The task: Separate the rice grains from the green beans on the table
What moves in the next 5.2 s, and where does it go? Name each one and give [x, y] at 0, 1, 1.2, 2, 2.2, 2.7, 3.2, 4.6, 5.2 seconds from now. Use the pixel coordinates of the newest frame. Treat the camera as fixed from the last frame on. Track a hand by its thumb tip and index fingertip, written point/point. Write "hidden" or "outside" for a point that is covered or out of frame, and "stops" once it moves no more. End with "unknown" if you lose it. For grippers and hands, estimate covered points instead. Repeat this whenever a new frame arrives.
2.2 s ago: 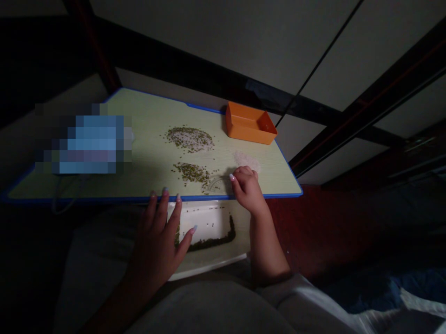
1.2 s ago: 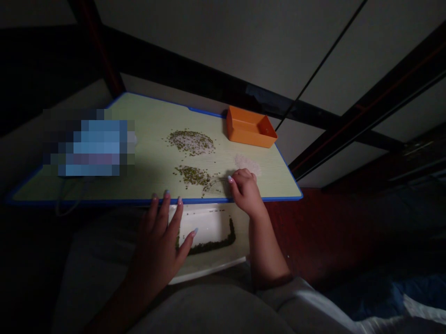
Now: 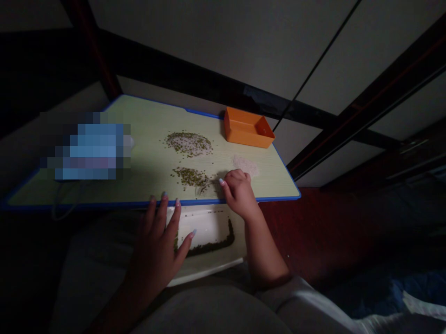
clear plastic protractor used as a scraper: [211, 188] [230, 185] [232, 185] [227, 185] [230, 184] [224, 185] [224, 187] [220, 189] [218, 187]
right hand: [221, 182]/[221, 191] [243, 179]/[241, 186] [244, 179]/[241, 185] [240, 178]/[237, 186] [243, 178]/[240, 183] [237, 178]/[234, 185] [237, 179]/[235, 187] [231, 179]/[230, 189] [229, 180]/[230, 187]

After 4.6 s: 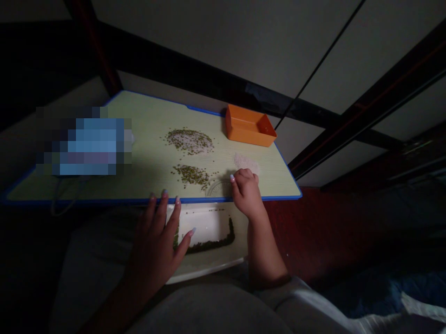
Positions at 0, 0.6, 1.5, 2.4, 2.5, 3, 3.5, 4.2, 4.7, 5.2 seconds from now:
clear plastic protractor used as a scraper: [221, 187] [218, 185] [226, 177] [233, 173] [234, 172] [238, 168] [222, 168] [212, 178] [219, 178] [229, 178]
right hand: [232, 178]/[230, 188] [230, 178]/[231, 186] [238, 173]/[237, 180] [243, 171]/[240, 178] [245, 170]/[242, 177] [251, 167]/[247, 173] [226, 168]/[228, 174] [220, 175]/[222, 179] [232, 175]/[230, 179] [243, 173]/[240, 179]

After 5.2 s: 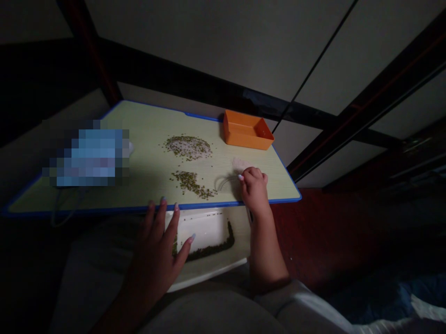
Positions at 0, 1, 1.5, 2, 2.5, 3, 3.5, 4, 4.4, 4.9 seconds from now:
right hand: [242, 177]/[239, 183] [241, 177]/[237, 183] [239, 177]/[236, 184] [239, 177]/[237, 187] [236, 178]/[235, 186] stops

